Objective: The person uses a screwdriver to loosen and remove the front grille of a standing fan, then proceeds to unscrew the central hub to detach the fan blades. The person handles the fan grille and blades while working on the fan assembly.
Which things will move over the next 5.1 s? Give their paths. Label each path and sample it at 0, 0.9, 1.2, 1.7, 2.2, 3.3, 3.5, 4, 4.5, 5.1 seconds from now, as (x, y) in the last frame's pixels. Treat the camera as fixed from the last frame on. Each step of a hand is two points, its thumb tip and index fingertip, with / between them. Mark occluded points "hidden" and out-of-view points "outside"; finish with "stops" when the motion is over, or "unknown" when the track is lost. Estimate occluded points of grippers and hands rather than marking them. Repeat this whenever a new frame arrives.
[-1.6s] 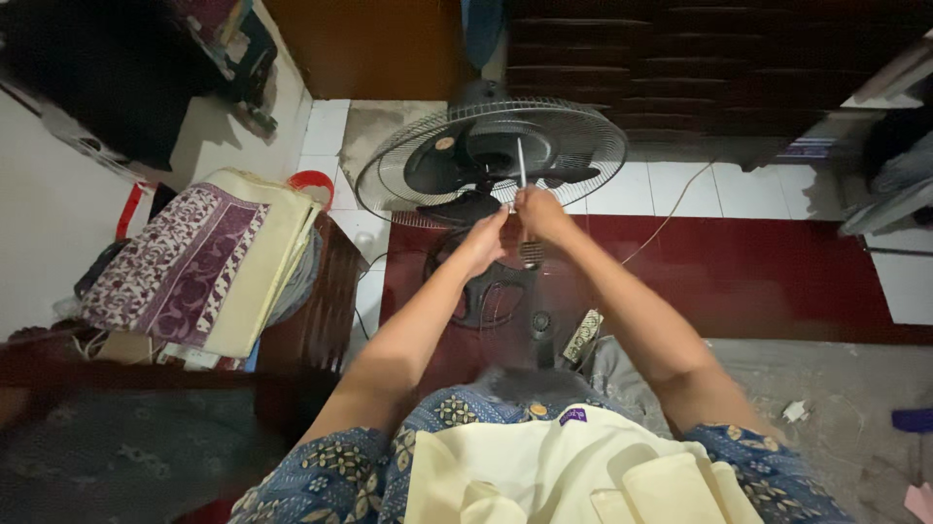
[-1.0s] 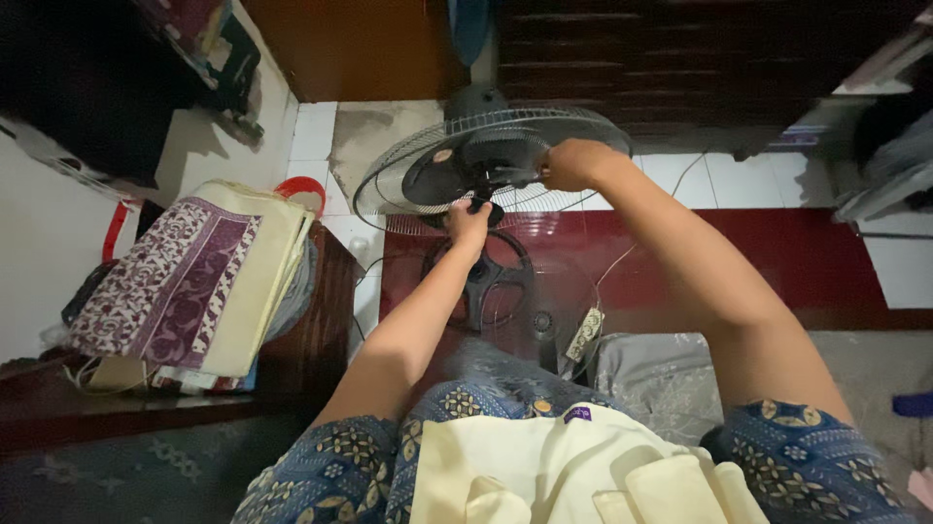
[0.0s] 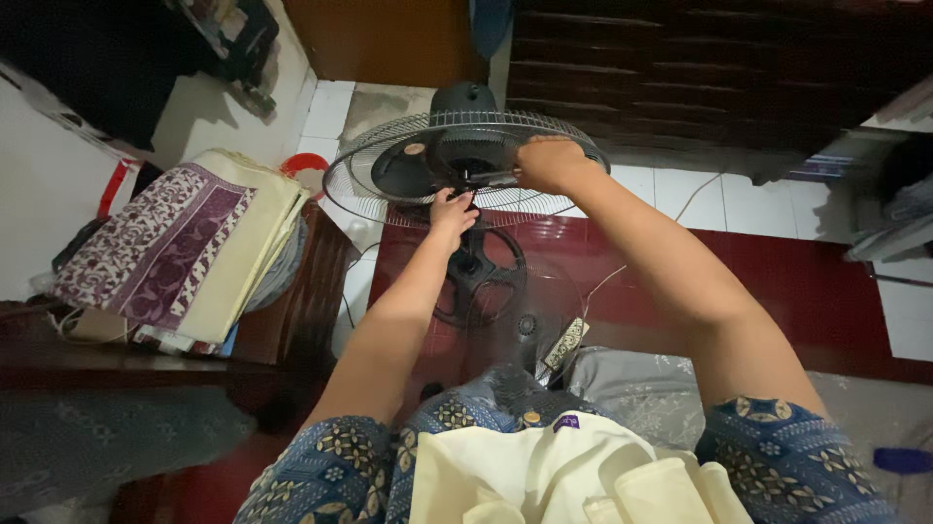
left hand: (468, 193)/(454, 188) (464, 183)/(464, 186) (468, 178)/(469, 185) (469, 184)/(470, 194) (467, 184)/(468, 197) (468, 187)/(464, 199) stops
right hand: (524, 178)/(530, 169) (511, 166)/(517, 160) (521, 174)/(526, 159) (517, 177)/(524, 169) (529, 172)/(529, 163) (543, 172)/(549, 164) (515, 185)/(524, 178) (519, 176)/(525, 172) (513, 188)/(528, 189) (512, 188)/(530, 182)

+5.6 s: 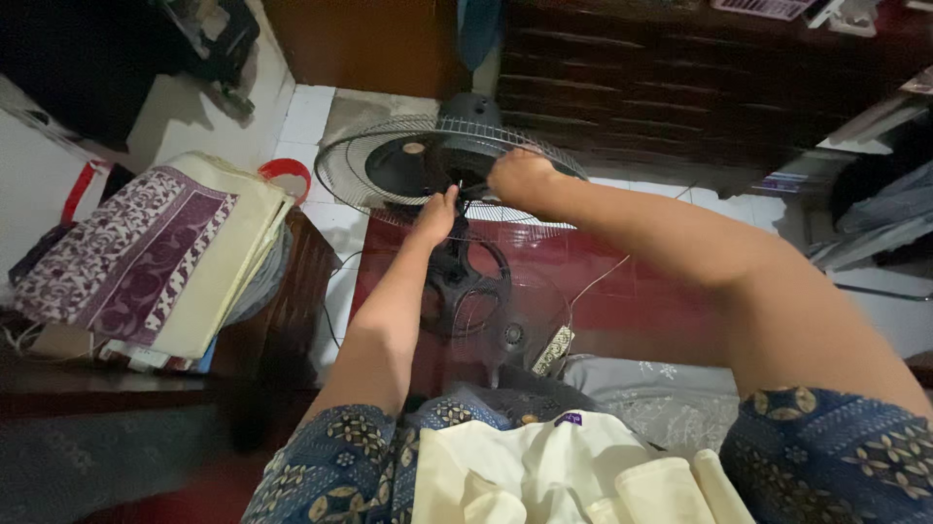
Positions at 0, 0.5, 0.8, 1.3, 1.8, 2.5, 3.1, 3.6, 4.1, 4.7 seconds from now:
right hand: (507, 192)/(510, 186) (507, 197)/(517, 188) (520, 196)/(523, 186) (514, 186)/(517, 173) (519, 196)/(525, 190) (504, 193)/(491, 163) (512, 183)/(504, 164) (504, 188)/(511, 178) (512, 193)/(514, 180) (508, 186)/(507, 163)

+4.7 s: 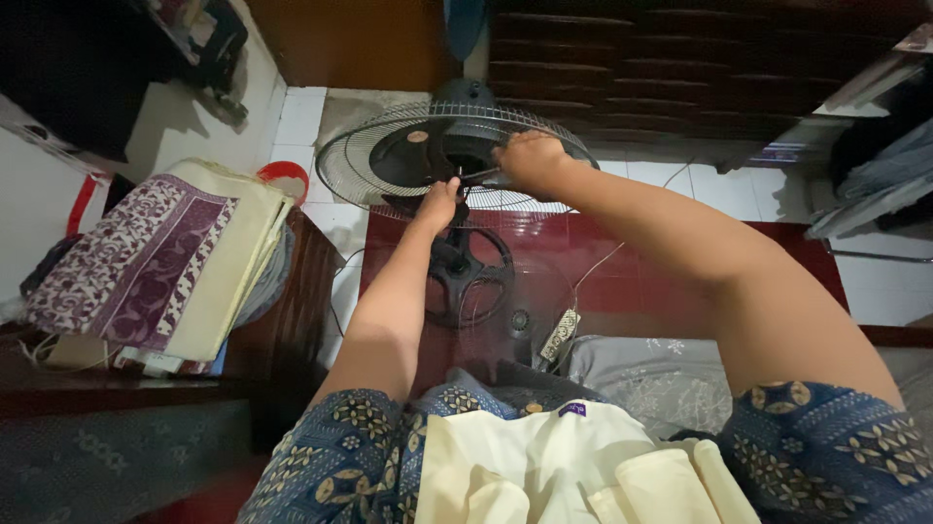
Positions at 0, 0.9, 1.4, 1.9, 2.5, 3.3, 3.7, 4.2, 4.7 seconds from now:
screwdriver with red and white handle: (494, 172) (493, 174) (495, 172) (492, 173) (486, 178) (488, 179) (489, 181) (500, 187) (519, 178)
left hand: (456, 177)/(453, 194) (455, 182)/(454, 190) (456, 181)/(451, 191) (458, 182)/(443, 178) (451, 181)/(451, 174) (452, 178)/(454, 179) (453, 176)/(454, 177) (452, 178)/(453, 180) (467, 168)/(465, 168)
right hand: (509, 177)/(507, 154) (501, 180)/(511, 164) (504, 177)/(512, 153) (508, 180)/(506, 162) (504, 176)/(507, 166) (500, 181)/(504, 168) (504, 178)/(499, 160) (518, 179)/(518, 158) (516, 189)/(538, 179)

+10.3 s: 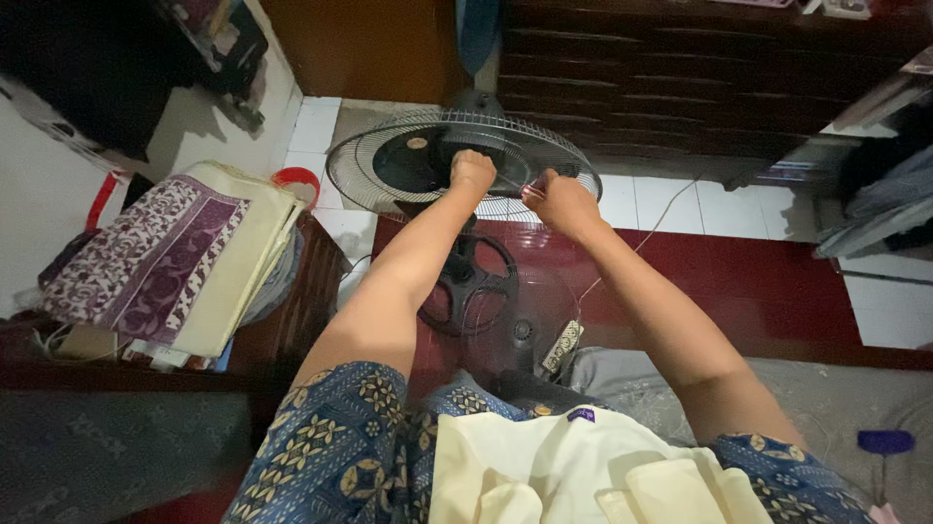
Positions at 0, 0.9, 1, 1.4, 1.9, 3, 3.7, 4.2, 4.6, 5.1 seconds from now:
screwdriver with red and white handle: (525, 189) (523, 187) (523, 187) (525, 187) (524, 189) (495, 181) (560, 199) (570, 197) (566, 203) (623, 252)
left hand: (480, 172)/(478, 171) (477, 165)/(481, 169) (478, 165)/(480, 171) (479, 165)/(481, 170) (480, 173)/(480, 177) (497, 191)/(503, 202) (540, 211)/(543, 220) (524, 211)/(525, 215) (531, 222)/(535, 225) (525, 222)/(528, 223)
right hand: (522, 198)/(542, 189) (521, 195)/(540, 189) (521, 196)/(540, 189) (522, 197)/(543, 190) (522, 197)/(542, 191) (500, 213)/(516, 197) (569, 220)/(577, 215) (575, 225)/(584, 217) (571, 231)/(581, 223) (616, 268)/(626, 270)

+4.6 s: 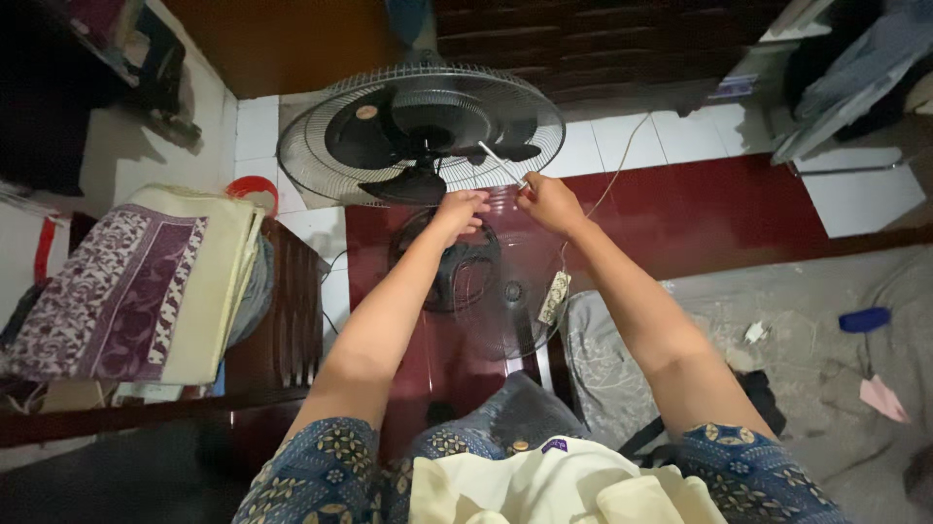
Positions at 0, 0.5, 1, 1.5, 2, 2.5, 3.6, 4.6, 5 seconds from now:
screwdriver with red and white handle: (509, 172) (580, 209) (596, 240) (607, 287) (608, 290) (612, 300) (450, 240) (404, 203) (405, 197)
black three-blade fan propeller: (424, 153) (424, 153) (424, 153) (424, 153) (424, 153) (424, 153) (424, 153) (389, 207) (390, 207)
left hand: (480, 196)/(487, 197) (475, 196)/(480, 195) (478, 208)/(482, 203) (464, 223)/(467, 217) (459, 227)/(461, 221) (451, 225)/(455, 218) (399, 214)/(401, 209) (384, 198)/(396, 208) (390, 205)/(389, 198)
right hand: (519, 200)/(528, 190) (576, 227)/(587, 227) (589, 254)/(599, 252) (599, 292)/(608, 295) (602, 295)/(611, 292) (604, 306)/(612, 305) (453, 254)/(459, 247) (424, 215)/(424, 204) (427, 204)/(423, 198)

